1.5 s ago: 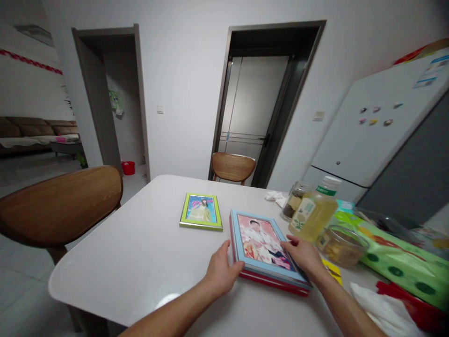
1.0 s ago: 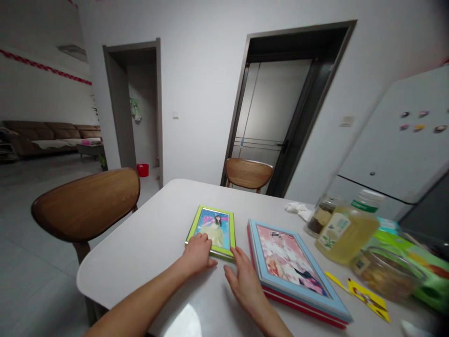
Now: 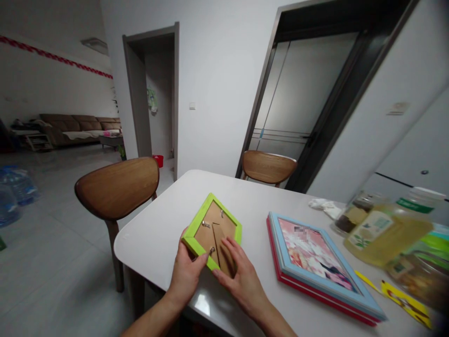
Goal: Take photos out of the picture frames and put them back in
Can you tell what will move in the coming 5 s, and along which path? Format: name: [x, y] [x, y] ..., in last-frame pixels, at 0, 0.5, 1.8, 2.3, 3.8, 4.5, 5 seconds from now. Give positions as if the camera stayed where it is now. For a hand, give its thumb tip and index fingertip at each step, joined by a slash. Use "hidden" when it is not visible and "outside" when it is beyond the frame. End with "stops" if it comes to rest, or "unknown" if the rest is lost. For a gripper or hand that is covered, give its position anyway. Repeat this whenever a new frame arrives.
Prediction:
lime green picture frame: [213, 235] [222, 237] [224, 238] [223, 238] [223, 236] [227, 241] [225, 237]
brown backing board with stand: [215, 236] [221, 235] [221, 235] [220, 234] [220, 233] [190, 228] [170, 231]
left hand: [208, 252]/[195, 229] [202, 259]/[198, 236] [210, 266]/[213, 256] [209, 267]/[212, 257] [210, 266]/[213, 254] [180, 230]/[183, 229] [159, 230]/[160, 226]
right hand: [214, 271]/[219, 241] [238, 274]/[224, 256] [213, 238]/[210, 235] [217, 230]/[216, 230] [225, 244]/[226, 233] [232, 237]/[233, 228] [243, 245]/[245, 235]

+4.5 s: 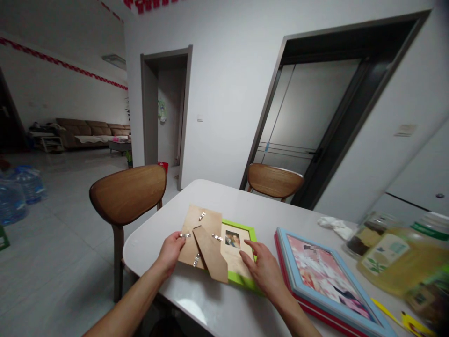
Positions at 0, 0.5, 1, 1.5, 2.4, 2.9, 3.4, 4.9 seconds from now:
brown backing board with stand: [203, 239] [180, 240] stops
photo with beige paper insert: [236, 251] [236, 251] [235, 248] [216, 230] [207, 241] [224, 239] [240, 255] [235, 249]
left hand: [191, 239]/[193, 238] [168, 238]/[169, 234] [238, 274]/[234, 247] [205, 234]/[208, 215] [203, 271]/[213, 244] [216, 242]/[216, 233] [225, 276]/[224, 255] [221, 268]/[222, 254]
right hand: [243, 251]/[243, 241] [253, 260]/[254, 250] [258, 254]/[264, 239] [256, 259]/[262, 247] [221, 243]/[225, 226] [240, 248]/[239, 237] [259, 255]/[258, 245] [255, 247]/[253, 238]

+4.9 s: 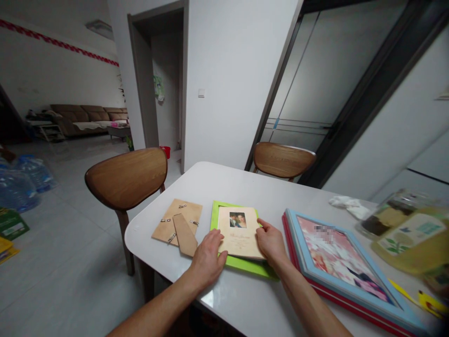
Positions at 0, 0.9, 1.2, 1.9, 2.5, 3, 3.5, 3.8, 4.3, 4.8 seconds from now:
brown backing board with stand: [179, 225] [179, 225] [179, 225] [179, 225] [178, 223] [221, 226] [237, 235] stops
left hand: [225, 251]/[226, 237] [219, 250]/[228, 244] [219, 250]/[227, 239] [216, 249]/[224, 234] [169, 248]/[167, 226] [214, 251]/[211, 223] [230, 256]/[229, 239] [232, 264]/[227, 239] [226, 272]/[223, 258] [227, 274]/[223, 259]
right hand: [261, 229]/[259, 220] [250, 229]/[246, 222] [248, 233]/[248, 224] [253, 249]/[252, 247] [184, 245]/[183, 231] [242, 243]/[236, 231] [253, 261]/[249, 248] [252, 262]/[247, 249] [239, 257]/[231, 254] [238, 259]/[232, 259]

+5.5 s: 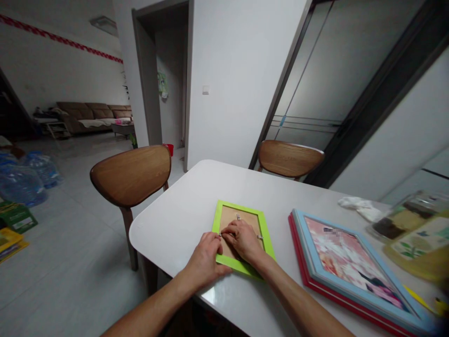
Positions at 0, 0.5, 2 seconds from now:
right hand: [224, 233]/[221, 235] [225, 233]/[222, 235] [257, 218]/[257, 218]

